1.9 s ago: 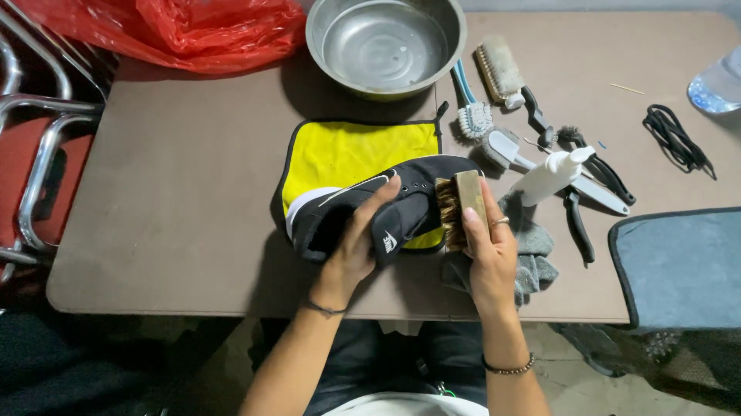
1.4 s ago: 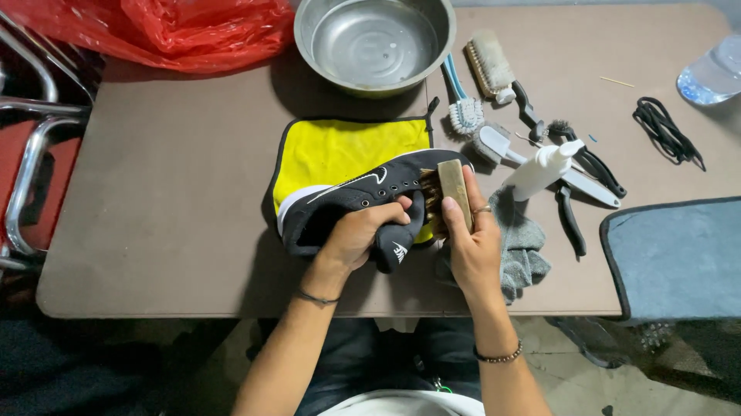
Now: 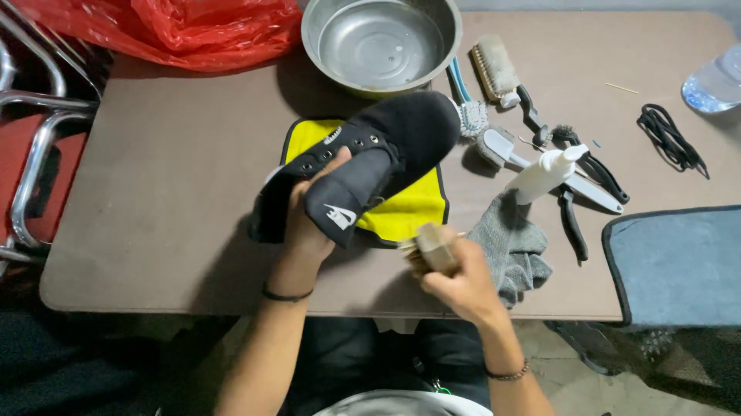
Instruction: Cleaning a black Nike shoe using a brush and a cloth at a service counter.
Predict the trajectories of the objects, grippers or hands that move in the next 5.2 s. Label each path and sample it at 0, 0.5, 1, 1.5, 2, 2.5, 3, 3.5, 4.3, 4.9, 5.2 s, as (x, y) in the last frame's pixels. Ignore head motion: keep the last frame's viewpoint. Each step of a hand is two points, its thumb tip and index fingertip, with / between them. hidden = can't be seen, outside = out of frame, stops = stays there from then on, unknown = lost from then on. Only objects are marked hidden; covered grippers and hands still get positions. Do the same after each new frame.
black Nike shoe: (361, 164) (366, 176) (373, 210) (372, 206) (368, 205) (370, 203) (371, 201) stops
wooden block brush with brown bristles: (431, 251) (346, 321) (474, 225) (454, 207) (448, 206) (440, 202) (443, 204) (425, 214) (383, 221) (382, 232) (382, 238)
yellow cloth with black trim: (368, 188) (361, 214) (356, 210) stops
left hand: (338, 151)/(346, 160) (367, 156)/(374, 152) (404, 208)/(415, 212) (382, 215)/(400, 201) (399, 187)/(410, 196) (392, 188)/(399, 197) (384, 188)/(399, 194) (390, 183)/(393, 198) (382, 189)/(398, 199) (379, 180)/(385, 204) (386, 176)/(395, 193)
right hand: (431, 282)/(421, 245) (357, 346)/(363, 323) (474, 239)/(495, 197) (453, 224)/(467, 179) (446, 218)/(462, 178) (437, 218)/(454, 173) (441, 223)/(455, 175) (424, 232)/(437, 188) (390, 240)/(397, 187) (379, 258)/(393, 206) (377, 262)/(393, 213)

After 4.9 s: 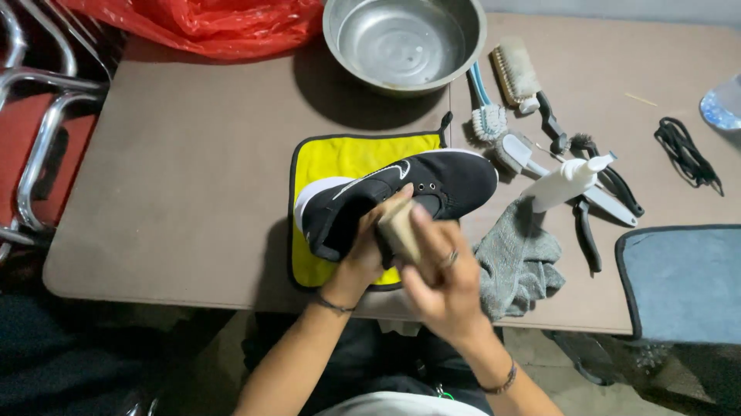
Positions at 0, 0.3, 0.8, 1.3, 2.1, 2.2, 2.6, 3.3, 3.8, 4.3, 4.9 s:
wooden block brush with brown bristles: (404, 236) (403, 241) (428, 217) (465, 204) (401, 259) (431, 235) (464, 202) (461, 199) (461, 206) (477, 212) (473, 201)
left hand: (399, 181)/(403, 206) (405, 178)/(413, 195) (407, 182)/(411, 193) (408, 210)/(411, 191) (409, 195)/(417, 207) (410, 199)/(418, 211) (390, 238)/(425, 216) (407, 177)/(427, 190) (441, 191)/(434, 200) (433, 171)/(428, 188) (452, 195)/(436, 193)
right hand: (399, 262)/(418, 210) (395, 265)/(417, 217) (422, 234)/(442, 189) (461, 216)/(486, 168) (398, 285)/(412, 236) (427, 256)/(447, 208) (445, 207)/(492, 169) (426, 213)/(504, 171) (426, 212)/(508, 179) (428, 218)/(508, 185) (468, 218)/(474, 180)

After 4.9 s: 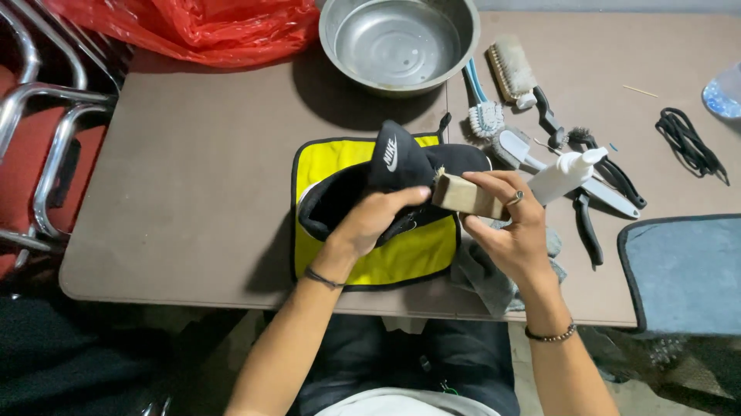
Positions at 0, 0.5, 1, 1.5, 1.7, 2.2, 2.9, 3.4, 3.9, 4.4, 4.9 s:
black Nike shoe: (389, 185) (392, 190) (394, 187) (393, 186) (395, 182) (448, 175) (476, 145) (447, 170) (412, 200) (401, 185) (394, 202)
wooden block brush with brown bristles: (467, 196) (469, 208) (480, 197) (504, 197) (498, 220) (515, 225) (624, 144) (560, 161) (522, 232) (517, 164) (460, 198)
left hand: (444, 191)/(431, 189) (460, 182)/(435, 172) (447, 173)/(437, 171) (427, 164)/(428, 175) (424, 159)/(420, 162) (355, 246)/(394, 235) (405, 286)/(411, 264) (368, 295)/(383, 292) (432, 253)/(450, 241) (410, 226)/(415, 219) (404, 249)/(414, 242)
right hand: (462, 214)/(466, 175) (467, 226)/(484, 185) (473, 210)/(497, 176) (490, 210)/(519, 173) (501, 221)/(501, 200) (458, 230)/(494, 212) (585, 161)/(588, 147) (515, 173)/(556, 146) (471, 228)/(516, 201) (470, 183)/(502, 155) (449, 222)/(474, 158)

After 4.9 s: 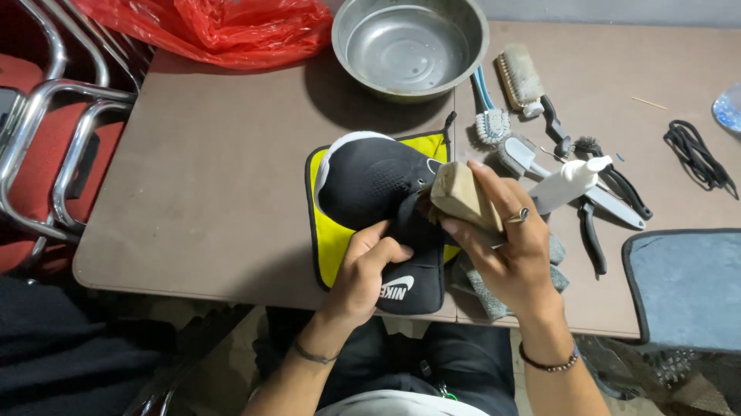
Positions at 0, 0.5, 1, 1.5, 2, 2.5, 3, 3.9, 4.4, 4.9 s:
black Nike shoe: (399, 202) (404, 202) (398, 210) (398, 210) (402, 215) (424, 185) (412, 190) stops
wooden block brush with brown bristles: (463, 199) (473, 220) (447, 259) (450, 254) (458, 255) (451, 227) (424, 246) (401, 229) (398, 277) (423, 238)
left hand: (407, 248)/(418, 242) (387, 260)/(396, 252) (375, 280)/(379, 279) (376, 273)/(373, 276) (375, 275)/(376, 278) (392, 259)/(398, 259) (387, 218)/(410, 218) (376, 226)/(392, 219) (371, 221)/(406, 231) (381, 211)/(414, 214)
right hand: (452, 222)/(478, 160) (463, 249)/(478, 193) (454, 285)/(450, 234) (451, 286)/(453, 231) (458, 289)/(456, 232) (444, 252)/(448, 202) (424, 264)/(417, 229) (399, 248)/(402, 207) (394, 300)/(394, 263) (411, 249)/(434, 200)

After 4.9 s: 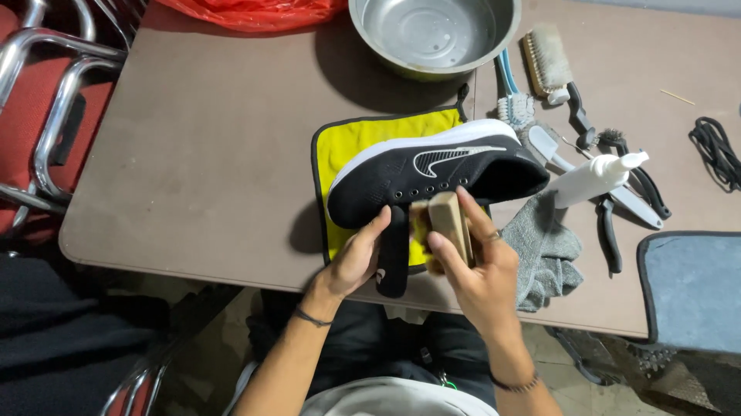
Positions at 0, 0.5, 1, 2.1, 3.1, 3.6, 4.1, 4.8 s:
black Nike shoe: (434, 176) (432, 171) (433, 173) (436, 170) (437, 175) (436, 173) (438, 176) (418, 201)
wooden block brush with brown bristles: (445, 230) (404, 242) (419, 224) (416, 213) (421, 229) (446, 274) (450, 271) (560, 258)
left hand: (402, 199)/(434, 203) (394, 195)/(428, 204) (395, 203)/(423, 212) (392, 202)/(414, 215) (389, 208)/(414, 228) (398, 205)/(416, 229) (426, 226)/(437, 219) (441, 239)/(443, 201)
right hand: (431, 241)/(458, 190) (410, 267)/(409, 217) (425, 251)/(422, 206) (419, 236)/(425, 188) (427, 255)/(426, 206) (451, 294)/(438, 246) (441, 292)/(458, 242) (561, 271)/(552, 233)

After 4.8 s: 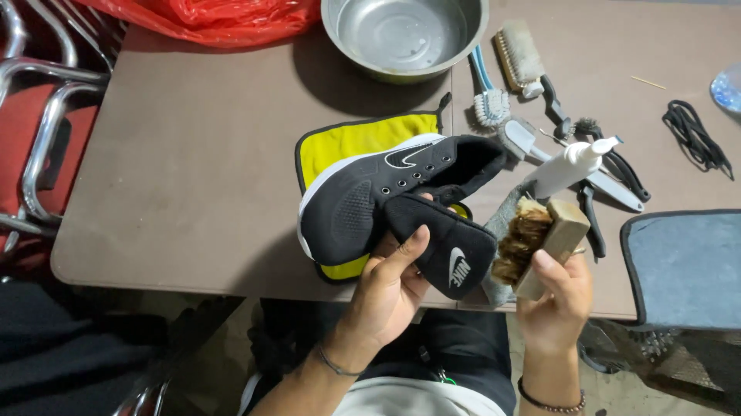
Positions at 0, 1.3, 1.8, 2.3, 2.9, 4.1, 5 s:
black Nike shoe: (399, 196) (403, 198) (395, 214) (388, 200) (402, 214) stops
wooden block brush with brown bristles: (541, 245) (468, 222) (453, 186) (481, 213) (423, 242) (425, 21) outside
left hand: (423, 232)/(425, 196) (415, 285)/(396, 271) (411, 215)/(402, 192) (375, 176)/(366, 180) (408, 199)/(422, 195) (410, 240)/(418, 206) (411, 233)/(420, 205)
right hand: (541, 257)/(532, 221) (461, 244)/(471, 190) (452, 205)/(450, 182) (463, 211)/(476, 197) (415, 254)/(419, 217) (416, 33)/(421, 23) (434, 3)/outside

